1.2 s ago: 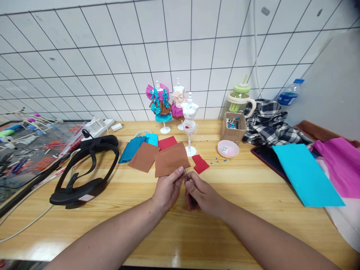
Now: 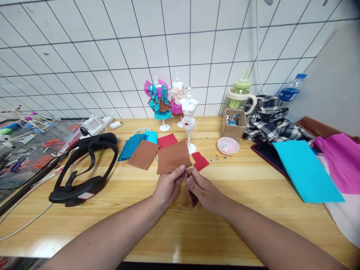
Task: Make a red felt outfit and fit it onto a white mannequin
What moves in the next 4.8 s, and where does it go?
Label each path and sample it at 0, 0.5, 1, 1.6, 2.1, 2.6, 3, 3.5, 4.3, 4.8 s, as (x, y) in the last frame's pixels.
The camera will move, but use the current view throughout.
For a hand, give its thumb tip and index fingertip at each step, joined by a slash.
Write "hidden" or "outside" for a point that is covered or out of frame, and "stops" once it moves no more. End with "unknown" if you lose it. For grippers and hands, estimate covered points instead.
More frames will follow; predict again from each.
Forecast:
left hand: (183, 166)/(179, 168) (182, 165)/(178, 166) (184, 166)/(180, 168) (182, 166)/(179, 165) (182, 165)/(178, 164) (183, 165)/(179, 166) (183, 165)/(180, 166) (184, 167)/(179, 163) (184, 168)/(179, 158) (186, 169)/(181, 163)

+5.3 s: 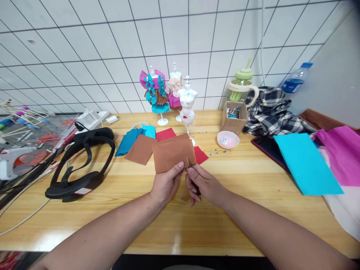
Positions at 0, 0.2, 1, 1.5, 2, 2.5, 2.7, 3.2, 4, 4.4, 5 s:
brown felt sheet: (173, 153) (173, 153) (175, 155) (174, 153) (167, 186) (174, 174) (176, 173) stops
small black thread snips: (192, 177) (192, 176) (193, 170) (195, 167) (190, 187) (191, 170) stops
left hand: (183, 163)/(180, 157) (183, 163)/(181, 157) (187, 167)/(186, 157) (157, 158)/(165, 150) (150, 177)/(170, 178) (178, 174)/(183, 168) (180, 172)/(184, 166) (183, 169)/(185, 163) stops
right hand: (187, 168)/(189, 178) (188, 168)/(189, 178) (192, 166)/(189, 174) (192, 168)/(193, 176) (187, 191)/(186, 196) (189, 170)/(187, 175) (188, 169)/(184, 171) (188, 169)/(183, 169) (189, 167)/(187, 173) (190, 168)/(189, 175) (190, 169)/(191, 176)

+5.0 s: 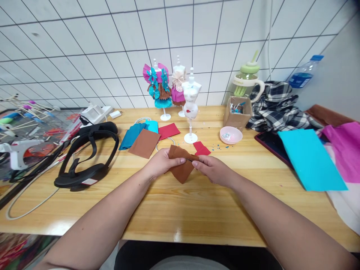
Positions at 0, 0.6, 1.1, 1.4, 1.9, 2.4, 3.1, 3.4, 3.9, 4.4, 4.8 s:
brown felt sheet: (181, 165) (181, 165) (181, 167) (180, 168) (181, 170) (182, 166) (182, 168) (182, 169) (181, 171) stops
right hand: (192, 162)/(193, 169) (192, 163)/(191, 169) (191, 164)/(196, 170) (191, 163)/(195, 171) (190, 163)/(184, 164) (190, 161)/(186, 164) (190, 162)/(186, 163) (189, 162)/(190, 168) (189, 162)/(192, 170) (189, 162)/(188, 167) (189, 162)/(189, 166)

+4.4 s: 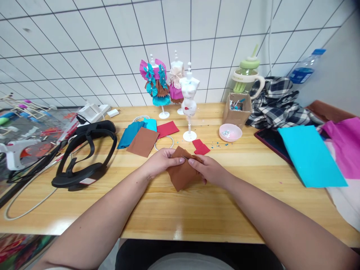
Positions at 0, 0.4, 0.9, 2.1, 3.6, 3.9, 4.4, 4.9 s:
brown felt sheet: (182, 171) (183, 170) (183, 171) (185, 174) (186, 178) (183, 180) stops
left hand: (186, 160)/(190, 157) (185, 158)/(190, 155) (185, 159)/(188, 159) (188, 162)/(191, 161) (187, 162)/(187, 161) (186, 164)/(187, 162) (186, 165)/(186, 164) (188, 165)/(187, 166)

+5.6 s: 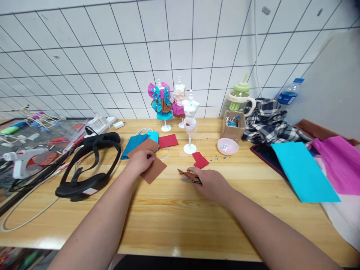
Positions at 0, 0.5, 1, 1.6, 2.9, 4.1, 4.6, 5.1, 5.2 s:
brown felt sheet: (152, 170) (143, 166) stops
small black thread snips: (192, 179) (193, 176) (203, 164) (206, 160) (206, 166) (186, 168) (190, 169) (195, 169) (194, 168)
narrow brown felt strip: (187, 173) (186, 177) (166, 160) stops
wide red felt strip: (201, 163) (201, 163) (199, 167) (184, 170) (194, 180) (186, 172) (188, 173) (196, 174) (196, 174)
left hand: (155, 158)/(155, 157) (180, 172)/(182, 166) (168, 160)/(166, 160) (192, 174)/(185, 176) (182, 173)/(176, 175) (205, 222)/(207, 183) (205, 227)/(207, 182) (195, 192)/(195, 176) (180, 165)/(179, 163)
right hand: (197, 183)/(191, 170) (201, 178)/(195, 174) (205, 167)/(202, 165) (198, 163)/(197, 164) (207, 174)/(208, 170) (194, 170)/(191, 165) (193, 172)/(193, 166) (202, 165)/(201, 164) (206, 167)/(208, 167)

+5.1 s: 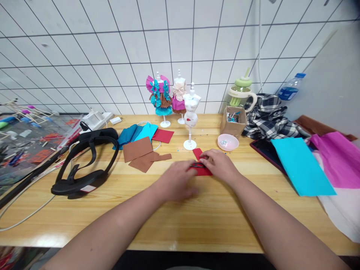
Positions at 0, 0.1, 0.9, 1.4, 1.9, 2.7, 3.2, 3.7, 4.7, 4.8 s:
thin white tape roll: (154, 144) (154, 144) (148, 139) (151, 134) (194, 164) (187, 158) (184, 158) (186, 159) (178, 153) (178, 153)
red felt rectangle: (163, 136) (163, 136) (158, 128) (169, 135) stops
left hand: (196, 188)/(196, 172) (180, 161)/(179, 159) (147, 138)/(148, 138) (147, 137)/(147, 134) (195, 174)/(193, 168) (190, 172)/(192, 174) (188, 169)/(193, 168) (189, 170)/(191, 171) (180, 160)/(176, 166) (171, 151)/(170, 160)
right hand: (202, 161)/(201, 160) (206, 163)/(208, 163) (208, 162)/(208, 163) (201, 162)/(199, 153) (200, 162)/(193, 155) (193, 167)/(195, 158) (195, 164)/(195, 152) (197, 162)/(196, 155) (198, 166)/(197, 169) (198, 166)/(197, 170)

